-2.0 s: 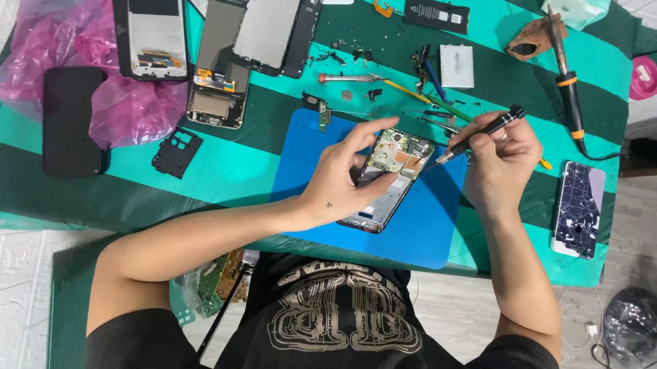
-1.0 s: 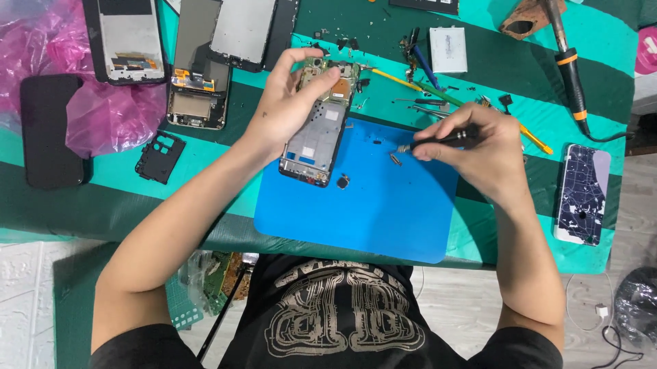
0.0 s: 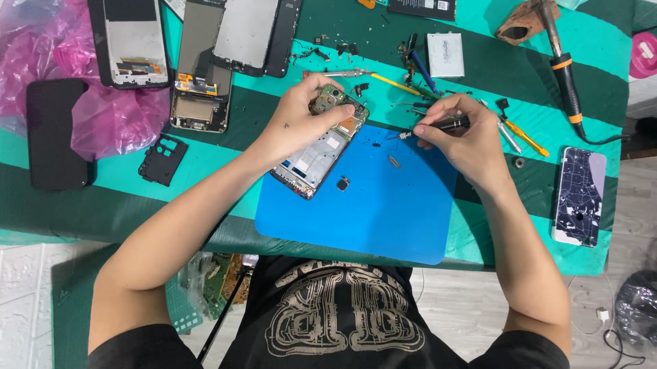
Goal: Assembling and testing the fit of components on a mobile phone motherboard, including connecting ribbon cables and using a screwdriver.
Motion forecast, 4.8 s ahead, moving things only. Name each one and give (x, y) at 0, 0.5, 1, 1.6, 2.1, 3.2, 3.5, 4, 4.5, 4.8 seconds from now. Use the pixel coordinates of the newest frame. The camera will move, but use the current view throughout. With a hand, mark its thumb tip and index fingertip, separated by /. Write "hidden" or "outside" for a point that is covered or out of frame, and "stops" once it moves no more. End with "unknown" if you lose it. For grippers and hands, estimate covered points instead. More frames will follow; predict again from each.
opened phone frame with motherboard: (319, 141) (320, 142) (323, 164) (331, 184) (330, 185) (325, 190) (321, 192) (322, 195) stops
black precision screwdriver: (435, 127) (436, 128) (449, 129) (439, 135) (438, 136) (433, 143) (419, 151) (424, 152) stops
left hand: (349, 105)/(343, 90) (350, 108)/(344, 92) (362, 118)/(357, 131) (379, 148)/(385, 148) (378, 148)/(380, 151) (371, 157)/(372, 161) (367, 163)/(365, 168) (366, 163)/(365, 171) (372, 164)/(374, 166) (366, 158)/(367, 166)
right hand: (414, 129)/(425, 115) (415, 130)/(427, 114) (433, 128)/(447, 108) (426, 133)/(442, 112) (423, 135)/(437, 115) (409, 144)/(428, 127) (405, 157)/(414, 123) (409, 156)/(421, 121) (405, 147)/(426, 112) (411, 146)/(428, 105)

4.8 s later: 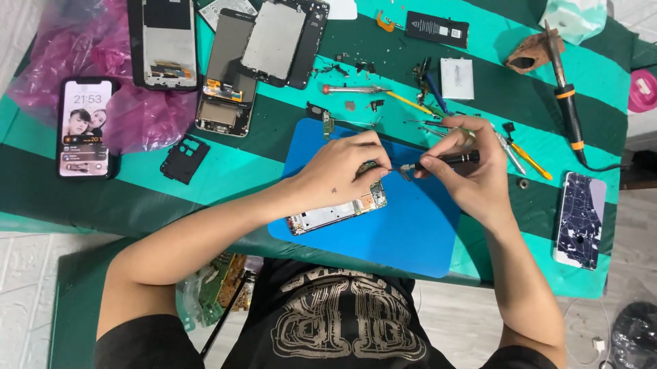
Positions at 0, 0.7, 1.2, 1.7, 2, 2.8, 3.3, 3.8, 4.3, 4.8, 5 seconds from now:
black precision screwdriver: (438, 162) (428, 188) (430, 190) (429, 194) (427, 195) (423, 197) (416, 196) (412, 195) stops
left hand: (381, 168)/(381, 176) (377, 190)/(383, 172) (381, 183)/(389, 164) (383, 191)/(386, 172) (381, 192)/(384, 184) (377, 188)/(381, 187) stops
right hand: (424, 159)/(443, 122) (415, 196)/(431, 136) (416, 199)/(439, 137) (407, 199)/(429, 142) (405, 200)/(424, 146) (398, 199)/(390, 177) (390, 205)/(391, 189) (394, 199)/(388, 197) (395, 199)/(388, 186) (387, 197)/(381, 189) (386, 203)/(385, 185)

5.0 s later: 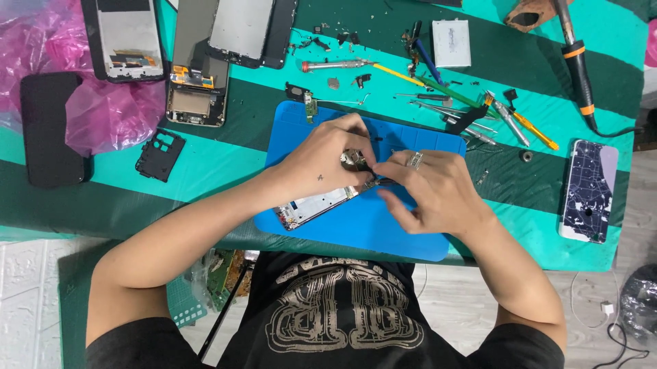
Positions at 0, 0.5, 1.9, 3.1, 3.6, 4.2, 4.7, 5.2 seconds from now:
opened phone frame with motherboard: (325, 191) (324, 191) (325, 191) (305, 177) (295, 168) (296, 168) (306, 191) (335, 206)
black precision screwdriver: (398, 180) (397, 180) (399, 183) (436, 144) (379, 169) (383, 175) (444, 133) (433, 127)
small black camera module: hidden hidden hidden (343, 180) (343, 180) (348, 179) (378, 181) (378, 181)
left hand: (365, 174)/(370, 170) (367, 174)/(371, 172) (366, 175)/(371, 171) (344, 141)/(355, 131) (334, 125)/(341, 123) (331, 129)/(343, 123) (341, 164)/(355, 155) (366, 173)/(378, 163)
right hand: (375, 189)/(372, 170) (375, 183)/(371, 177) (377, 189)/(370, 182) (435, 131)/(453, 134) (372, 169)/(382, 168) (380, 171)/(381, 173) (451, 122)/(455, 121) (436, 119)/(440, 115)

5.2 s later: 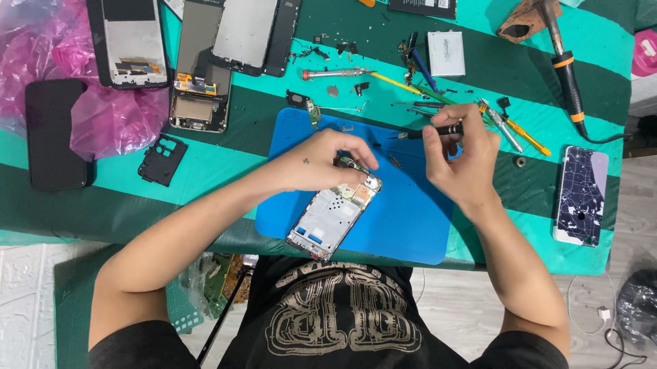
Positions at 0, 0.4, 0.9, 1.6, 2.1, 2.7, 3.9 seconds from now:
black precision screwdriver: (429, 132) (419, 133) (420, 133) (415, 145) (411, 147) (408, 156) (396, 172)
left hand: (365, 177)/(376, 167) (348, 168)/(357, 157) (346, 146)/(353, 144) (362, 152)/(362, 156) (360, 153)/(356, 161) (362, 150)/(354, 165) (349, 166)/(353, 171)
right hand: (431, 125)/(436, 121) (419, 126)/(421, 122) (420, 126)/(423, 120) (417, 135)/(420, 129) (410, 139)/(414, 133) (409, 148)/(412, 145) (384, 169)/(386, 155)

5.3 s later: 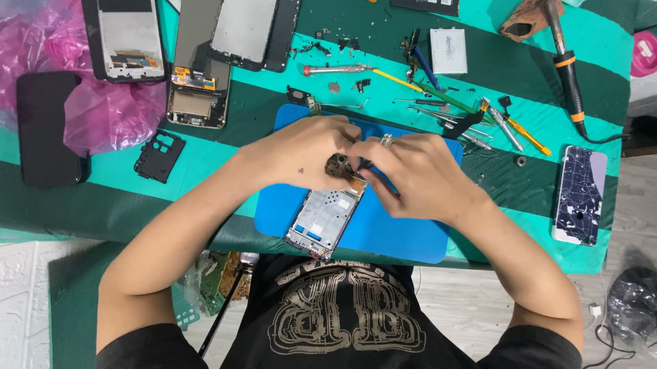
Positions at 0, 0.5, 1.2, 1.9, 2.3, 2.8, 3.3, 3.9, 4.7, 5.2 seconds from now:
left hand: (347, 183)/(350, 172) (345, 195)/(355, 172) stops
right hand: (363, 170)/(353, 153) (361, 170)/(354, 160) (356, 172)/(362, 166) (358, 170)/(367, 166) (360, 167)/(368, 167) (353, 173)/(368, 162) (364, 170)/(359, 164) (359, 168)/(363, 162) (359, 170)/(358, 153) (361, 170)/(360, 152)

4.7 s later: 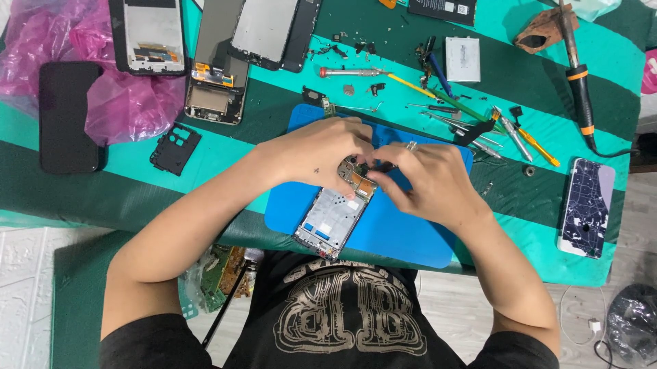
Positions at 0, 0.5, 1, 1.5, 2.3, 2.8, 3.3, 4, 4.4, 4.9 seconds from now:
opened phone frame with motherboard: (337, 206) (335, 206) (335, 206) (336, 206) (336, 207) (340, 211) (347, 203) (355, 201) stops
black precision screwdriver: (383, 166) (383, 165) (383, 169) (385, 168) (384, 171) (439, 144) (438, 124) (440, 126) (451, 140) (432, 165)
left hand: (354, 198)/(365, 168) (354, 197)/(362, 169) (354, 198)/(361, 167) (355, 200)/(360, 168) (356, 201)/(368, 168) (348, 212)/(364, 168) (355, 187)/(369, 160) (357, 188)/(367, 154) (340, 179)/(358, 155) (343, 184)/(360, 150)
right hand: (372, 171)/(372, 154) (374, 171)/(374, 153) (374, 169)/(371, 163) (370, 166)/(373, 160) (376, 170)/(377, 167) (421, 141)/(431, 130) (430, 117)/(436, 109) (432, 122)/(431, 108) (445, 147)/(432, 113) (434, 176)/(426, 138)

